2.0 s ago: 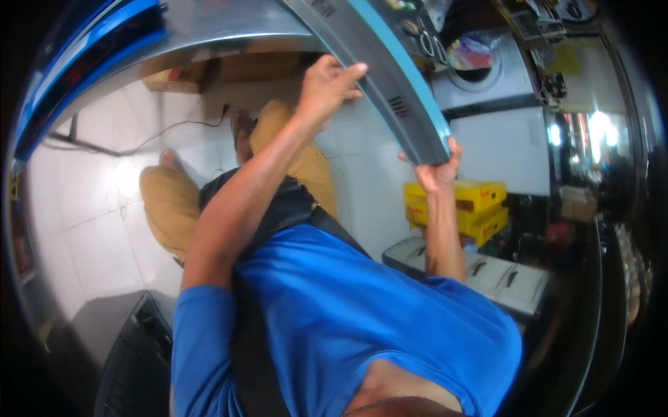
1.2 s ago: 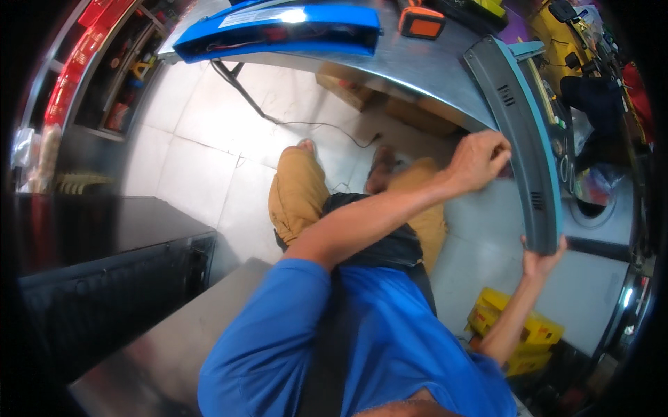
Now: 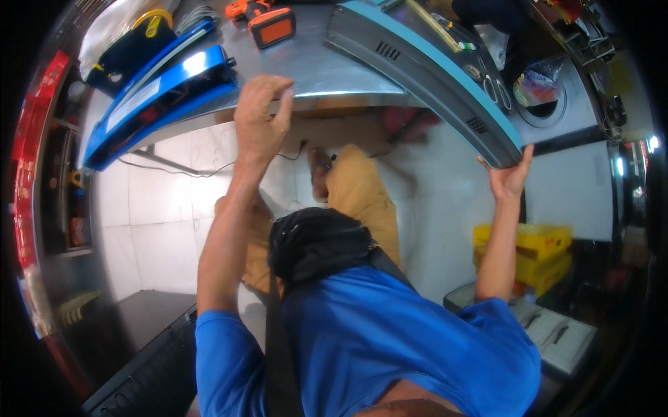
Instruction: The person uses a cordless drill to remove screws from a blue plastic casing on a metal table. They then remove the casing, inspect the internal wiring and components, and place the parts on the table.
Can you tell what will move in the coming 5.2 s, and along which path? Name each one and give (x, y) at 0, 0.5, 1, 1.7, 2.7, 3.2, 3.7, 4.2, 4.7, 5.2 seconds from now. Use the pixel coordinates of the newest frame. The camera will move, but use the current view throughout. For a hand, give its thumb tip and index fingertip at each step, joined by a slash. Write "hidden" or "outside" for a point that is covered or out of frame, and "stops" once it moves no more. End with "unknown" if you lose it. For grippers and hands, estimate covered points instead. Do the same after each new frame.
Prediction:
bright blue impulse heat sealer: (157, 104) (157, 104) (163, 99) (184, 106) (245, 141) (272, 179) (306, 182) (224, 131) (204, 99) (211, 77)
teal heat sealer with grey base: (436, 78) (405, 84) (405, 84) (405, 84) (406, 131) (376, 142) (378, 160) (384, 113) (367, 64) (380, 55)
left hand: (288, 93)/(286, 82) (235, 137)/(230, 129) (91, 166)/(95, 156) (101, 173)/(113, 159) (178, 244)/(188, 211) (277, 280)/(240, 240) (315, 275)/(275, 247) (154, 233)/(163, 210) (111, 156)/(131, 142) (112, 138)/(133, 129)
right hand: (532, 147)/(504, 132) (480, 172)/(468, 168) (271, 61)/(274, 44) (330, 49)/(341, 21) (445, 220)/(448, 154) (410, 224)/(425, 155) (396, 223)/(416, 147) (408, 173)/(413, 109) (433, 101)/(425, 77) (460, 96)/(460, 83)

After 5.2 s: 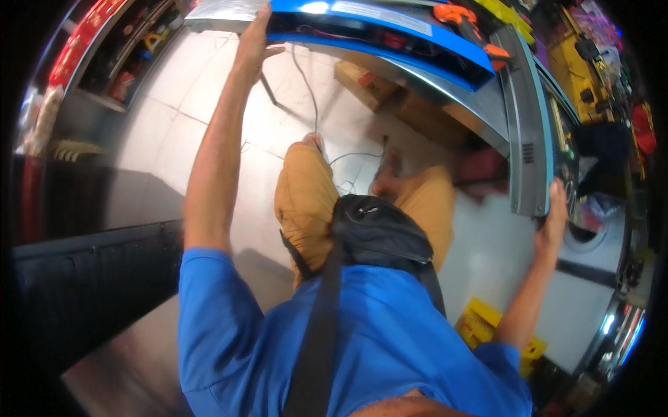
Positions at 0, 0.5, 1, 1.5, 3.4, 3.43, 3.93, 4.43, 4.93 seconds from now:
bright blue impulse heat sealer: (384, 33) (373, 27) (364, 26) (363, 32) (380, 29) (382, 25) (377, 2) outside (380, 0)
left hand: (261, 9)/(273, 20) (265, 32)/(261, 22) (289, 33)/(275, 11) (294, 41)/(270, 11) (330, 12)/(360, 0) (328, 7)/outside outside outside outside
right hand: (554, 184)/(554, 174) (475, 71)/(477, 32) (447, 57)/(450, 30) (451, 55)/(449, 32) (432, 32)/(437, 20) (435, 27)/(438, 16) outside (460, 19)/outside (468, 41)/outside

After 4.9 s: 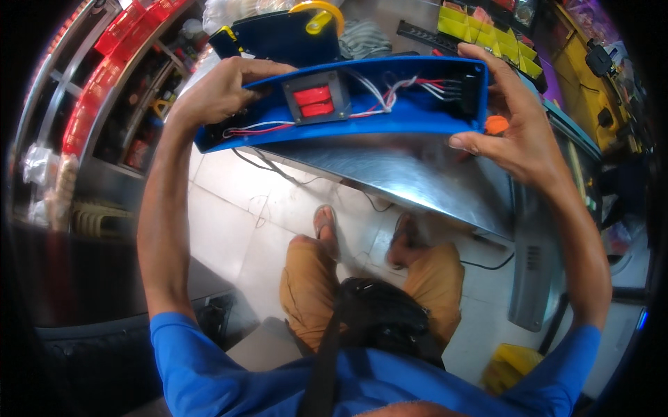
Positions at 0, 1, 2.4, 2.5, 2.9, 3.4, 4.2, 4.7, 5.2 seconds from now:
bright blue impulse heat sealer: (339, 101) (347, 108) (347, 98) (345, 98) (341, 131) (317, 136) (316, 140) (326, 153) (331, 145)
left hand: (257, 96)/(292, 69) (255, 109)/(291, 79) (271, 87)/(302, 71) (266, 90)/(301, 70) (280, 122)/(307, 96) (230, 84)/(216, 71) (229, 92)/(232, 83) (234, 125)/(225, 102) (233, 132)/(225, 114)
right hand: (455, 144)/(461, 51) (455, 163)/(456, 65) (461, 132)/(465, 77) (460, 132)/(465, 78) (456, 171)/(462, 106) (407, 183)/(404, 112) (415, 180)/(410, 97) (416, 170)/(415, 107) (411, 169)/(415, 103)

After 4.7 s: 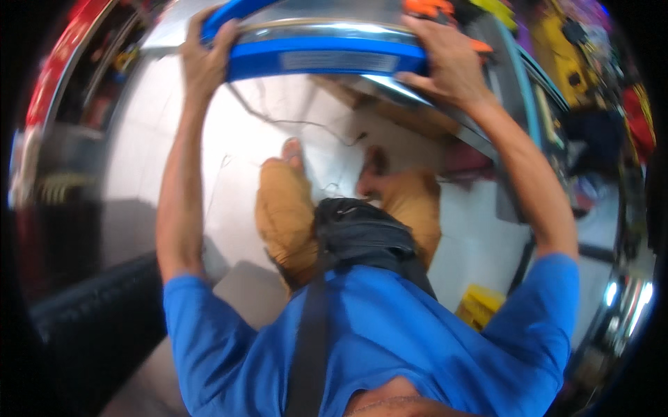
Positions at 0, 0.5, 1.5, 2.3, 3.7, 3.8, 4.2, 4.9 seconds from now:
bright blue impulse heat sealer: (322, 52) (313, 48) (288, 24) (306, 20) stops
teal heat sealer with grey base: (511, 104) (511, 104) (497, 123) (518, 145) (515, 139) (519, 148) (511, 183) (500, 193)
left hand: (233, 24)/(222, 8) (224, 38)/(212, 29) (209, 8)/(185, 19) (479, 203)/(500, 175) (514, 174)/(503, 162) (516, 184)/(507, 170) (515, 239)/(496, 203) (468, 238)/(488, 225)
right hand: (403, 75)/(408, 18) (399, 72)/(408, 15) (499, 206)/(478, 198) (539, 202)/(518, 183) (525, 220)/(515, 187) (527, 231)/(519, 195) (520, 279)/(515, 231) (461, 292)/(519, 248)

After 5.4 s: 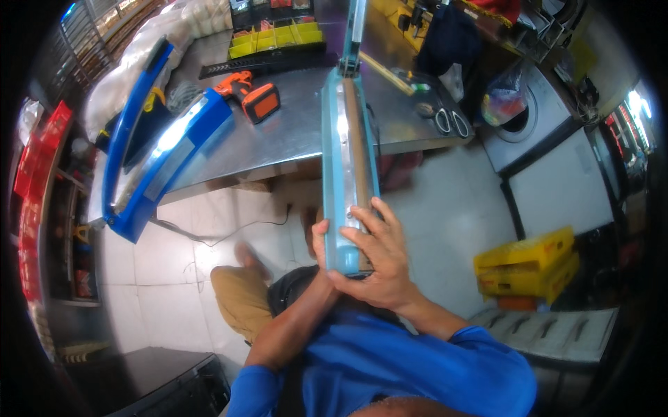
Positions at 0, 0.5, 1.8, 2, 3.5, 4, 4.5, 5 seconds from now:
bright blue impulse heat sealer: (167, 158) (167, 158) (169, 161) (167, 166) hidden (185, 159) (159, 192) (159, 192)
teal heat sealer with grey base: (350, 167) (352, 148) (361, 143) (357, 143) (369, 149) (373, 141) (343, 151) (311, 126)
left hand: (327, 211)/(366, 198) (323, 194)/(325, 183) (165, 131)/(157, 113) (169, 136)/(159, 119) unknown
right hand: (334, 269)/(346, 231) (352, 231)/(358, 199) (363, 227)/(371, 188) (364, 224)/(369, 185) (367, 218)/(374, 176) (386, 216)/(384, 179) (335, 239)/(319, 196) (286, 285)/(294, 275)

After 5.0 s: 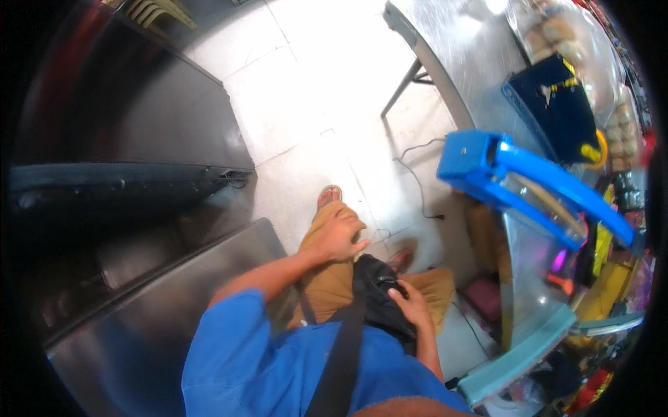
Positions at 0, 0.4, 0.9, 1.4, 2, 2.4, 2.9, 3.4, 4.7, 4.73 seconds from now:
left hand: (366, 243)/(363, 229) (326, 244)/(323, 235) unknown
right hand: (391, 291)/(396, 283) (374, 285)/(383, 276) (342, 135)/(369, 106) (408, 44)/(429, 6) (410, 47)/(431, 9) (410, 49)/(433, 11) (400, 48)/(430, 17) (400, 56)/(432, 25) (432, 57)/(482, 63) (432, 58)/(483, 64)

